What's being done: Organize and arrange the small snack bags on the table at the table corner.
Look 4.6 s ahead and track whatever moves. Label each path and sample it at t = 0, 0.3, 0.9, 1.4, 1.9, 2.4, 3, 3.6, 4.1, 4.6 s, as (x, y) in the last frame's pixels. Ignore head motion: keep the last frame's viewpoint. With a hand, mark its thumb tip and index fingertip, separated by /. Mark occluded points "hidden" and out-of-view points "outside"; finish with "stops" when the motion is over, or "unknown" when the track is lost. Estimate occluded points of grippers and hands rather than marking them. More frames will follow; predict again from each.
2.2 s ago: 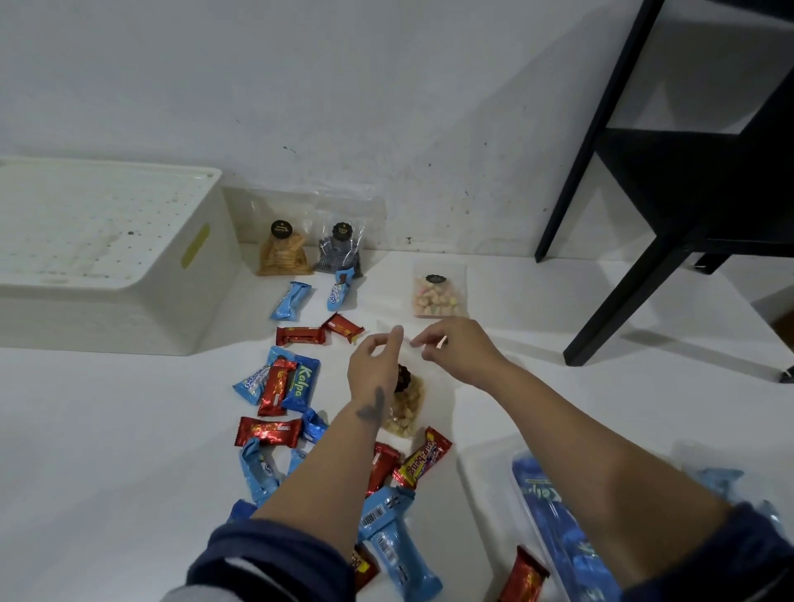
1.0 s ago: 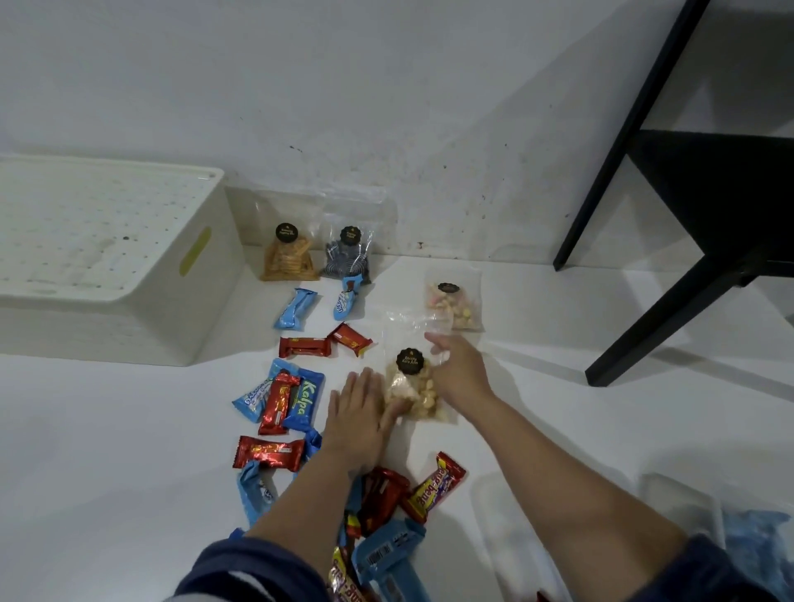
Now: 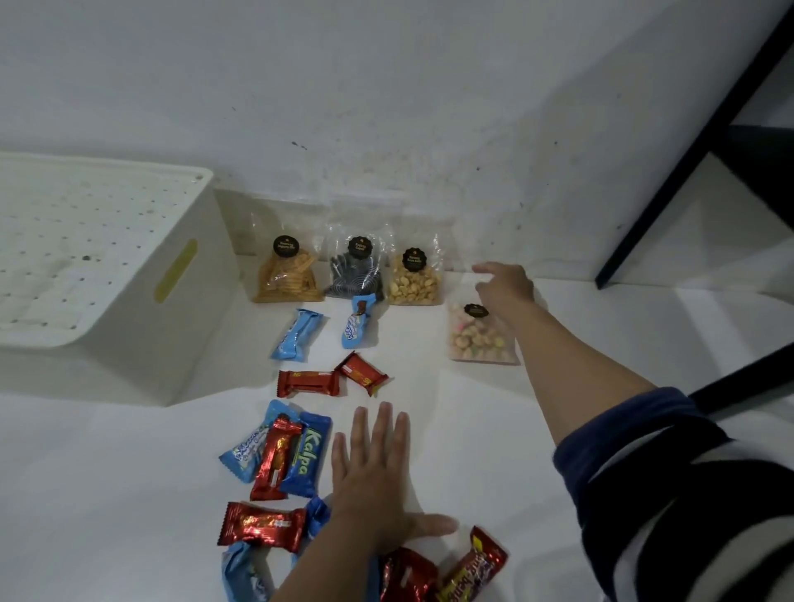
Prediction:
clear bag of pastel snacks: (480, 331) (478, 336) (469, 452) (488, 490) (486, 494) (492, 498) (498, 505) (497, 520) stops
left hand: (456, 525)/(403, 408) (455, 525)/(403, 409) (468, 467)/(409, 382) (455, 487)/(451, 401) (452, 491)/(447, 403) (459, 489)/(451, 401) (485, 457)/(430, 386) (469, 394)/(480, 406) (461, 393)/(472, 406) (474, 398)/(479, 404)
right hand: (487, 284)/(472, 268) (512, 322)/(497, 293) (500, 425)/(496, 377) (545, 401)/(532, 403) (545, 410)/(526, 411) (522, 409)/(512, 410) (517, 399)/(505, 407) (510, 399)/(494, 408) (499, 398)/(489, 403) (528, 410)/(502, 408)

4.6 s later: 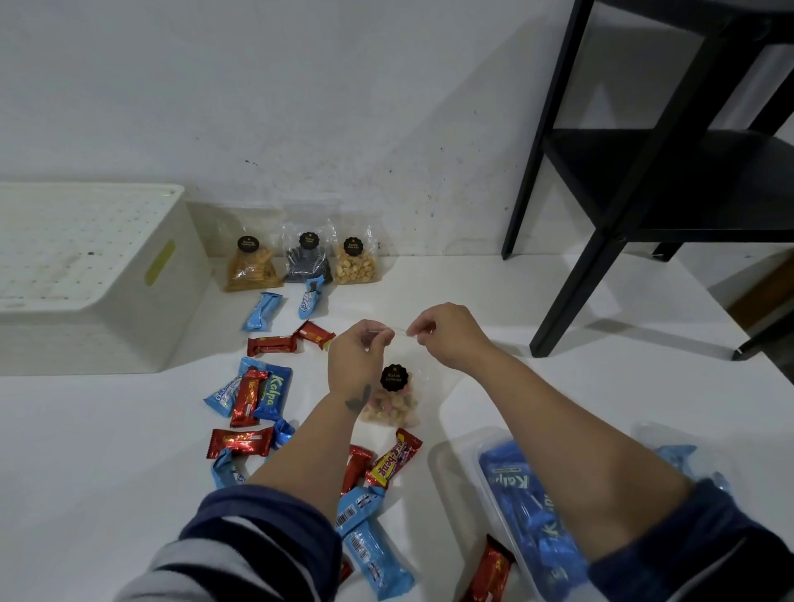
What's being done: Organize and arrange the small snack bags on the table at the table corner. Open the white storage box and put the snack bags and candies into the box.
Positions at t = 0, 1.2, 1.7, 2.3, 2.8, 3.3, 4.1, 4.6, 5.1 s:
clear bag of pastel snacks: (393, 393) (401, 381) (403, 376) (409, 291) (401, 259) stops
white perforated box lid: (60, 242) (60, 242) (60, 242) (60, 242) (60, 242) (60, 242) (60, 242) (60, 242) (84, 250)
left hand: (387, 328)/(391, 331) (396, 322)/(394, 325) (387, 368)/(388, 331) (412, 406)/(372, 349) (412, 405)/(374, 350) (376, 407)/(371, 374) outside/(12, 450) outside outside
right hand: (425, 332)/(408, 334) (426, 321)/(415, 329) (416, 378)/(419, 323) (423, 290)/(423, 247) (412, 258)/(424, 208) (398, 375)/(403, 361) (58, 493)/(106, 450) (25, 292)/(85, 264) (81, 248)/(139, 232)

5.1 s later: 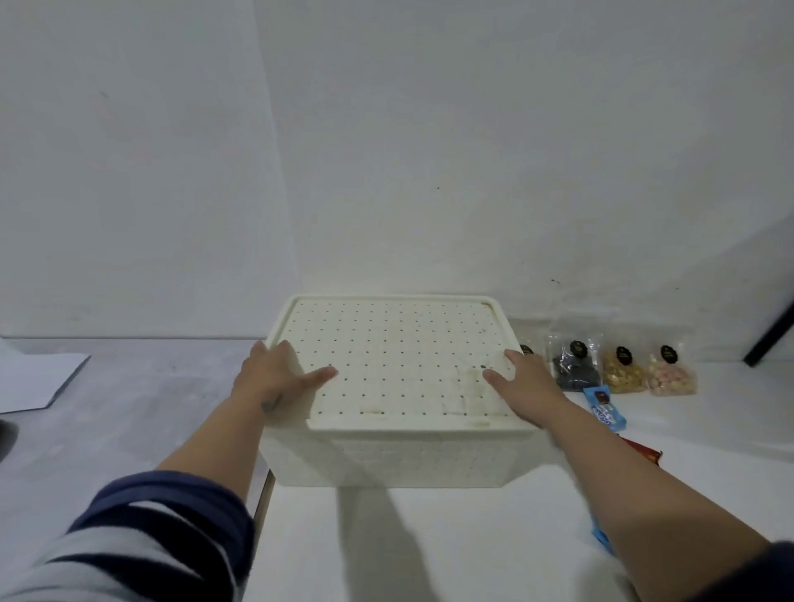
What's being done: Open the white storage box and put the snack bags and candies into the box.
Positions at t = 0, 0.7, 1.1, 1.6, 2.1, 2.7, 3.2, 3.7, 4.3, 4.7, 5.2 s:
clear bag of orange crackers: (526, 351) (526, 351) (526, 351) (526, 351) (526, 351) (526, 351) (526, 351) (529, 369) (570, 298) (435, 315) (338, 338)
clear bag of dark snacks: (576, 364) (576, 364) (576, 364) (576, 364) (576, 364) (576, 364) (576, 364) (572, 363) (637, 291) (519, 303) (397, 348)
white perforated box lid: (395, 360) (399, 407) (370, 543) outside (361, 596) (280, 559) stops
left hand: (335, 371)/(294, 363) (311, 468)/(241, 417) outside outside outside (567, 544)/(537, 505) (570, 394)/(559, 374) (533, 385)/(515, 346) (569, 309)/(546, 264) (440, 325)/(408, 283) (325, 355)/(323, 317)
right hand: (483, 368)/(506, 349) (520, 458)/(555, 409) outside/(566, 584) outside outside (662, 579)/(655, 550) (631, 392)/(617, 377) (603, 359)/(589, 332) (670, 277)/(659, 248) (549, 284)/(535, 257) (421, 337)/(411, 318)

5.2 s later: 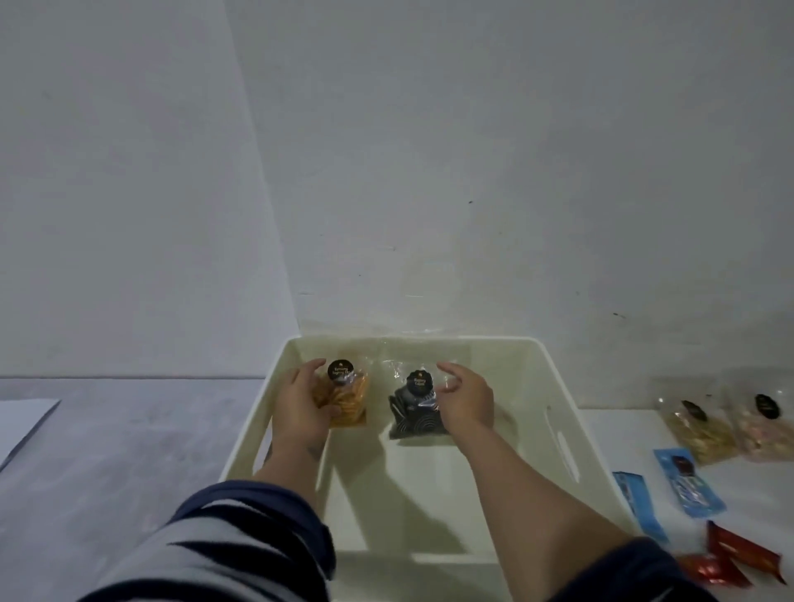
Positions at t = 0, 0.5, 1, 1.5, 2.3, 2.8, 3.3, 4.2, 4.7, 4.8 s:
clear bag of yellow nuts: (702, 427) (702, 427) (702, 427) (702, 427) (706, 426) (740, 406) (603, 357) (437, 420) (448, 432) (448, 432)
clear bag of pastel snacks: (767, 425) (767, 425) (767, 425) (767, 425) (767, 426) outside (732, 356) (486, 413) (499, 417) (499, 417)
clear bag of orange crackers: (344, 390) (342, 409) (335, 408) stops
clear bag of dark snacks: (418, 401) (396, 414) stops
left hand: (327, 413)/(325, 364) (322, 427)/(327, 384) (433, 408)/(431, 383) (712, 440)/(706, 419) (720, 440)/(676, 396) (741, 415)/(711, 366) (598, 376)/(572, 311) (419, 430)/(431, 385) (431, 416)/(433, 380) (464, 409)/(468, 380)
right hand: (448, 388)/(435, 363) (414, 414)/(414, 380) (520, 398)/(509, 370) outside/(793, 433) (787, 422)/(766, 384) outside (760, 335)/(727, 282) (508, 404)/(496, 366) (533, 388)/(513, 359) (555, 389)/(537, 361)

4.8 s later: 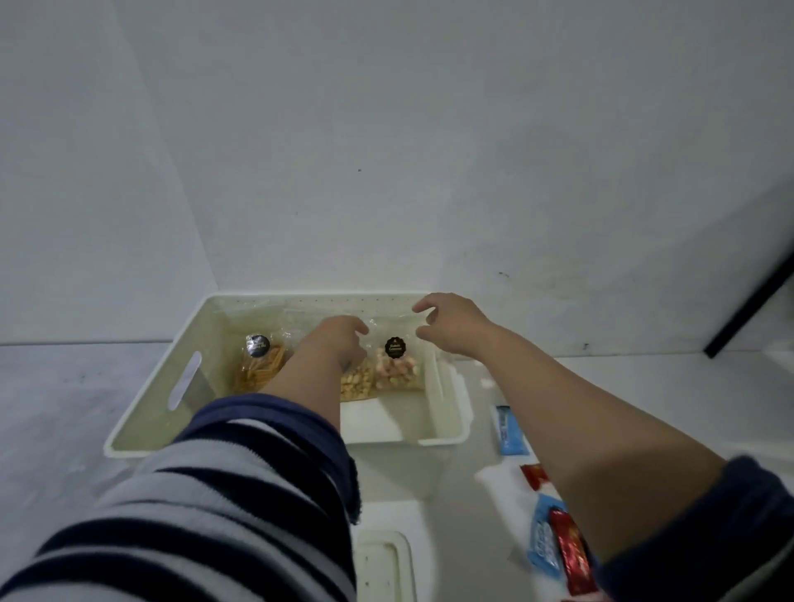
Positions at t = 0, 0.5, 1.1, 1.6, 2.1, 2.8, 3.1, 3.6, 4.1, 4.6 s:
clear tub of dark blue wafers: hidden hidden outside outside outside outside outside outside (468, 451) (371, 423)
clear tub of light blue candies: hidden outside outside outside outside outside outside outside (451, 360) (368, 369)
left hand: (356, 352)/(365, 330) (654, 466)/(655, 456) outside outside outside outside outside outside/(757, 433) (445, 349)/(383, 288) (348, 353)/(320, 321)
right hand: (422, 330)/(414, 309) (764, 519)/(735, 490) outside outside outside outside outside outside (485, 340)/(514, 283) (382, 349)/(413, 317)

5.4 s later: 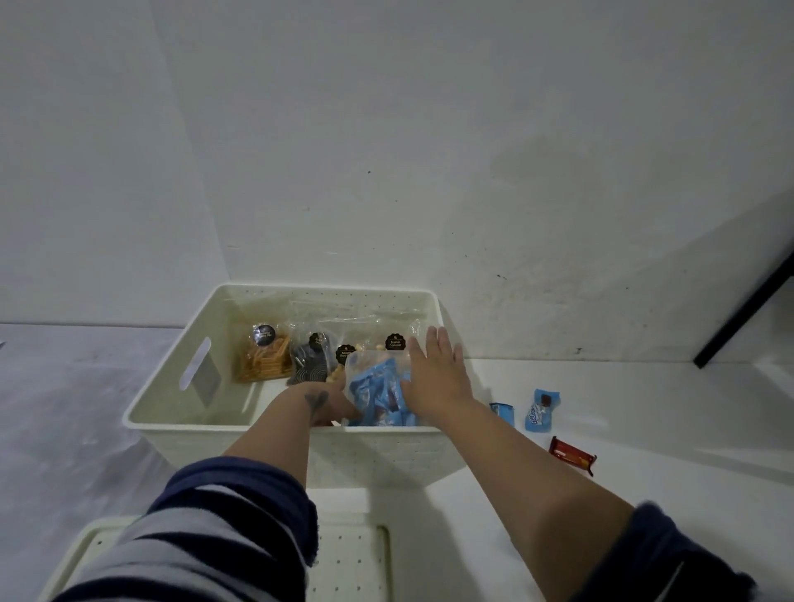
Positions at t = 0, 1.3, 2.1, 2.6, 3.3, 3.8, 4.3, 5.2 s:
handful of blue and red candies: outside outside outside outside outside outside outside (280, 370)
handful of red, yellow and blue candies: outside outside outside outside outside outside outside (412, 367)
left hand: (365, 418)/(348, 366) (738, 574)/(697, 528) outside outside outside/(597, 576) outside outside (299, 380)/(294, 376)
right hand: (404, 377)/(414, 329) outside/(787, 571) outside outside outside outside outside (394, 384)/(409, 353)

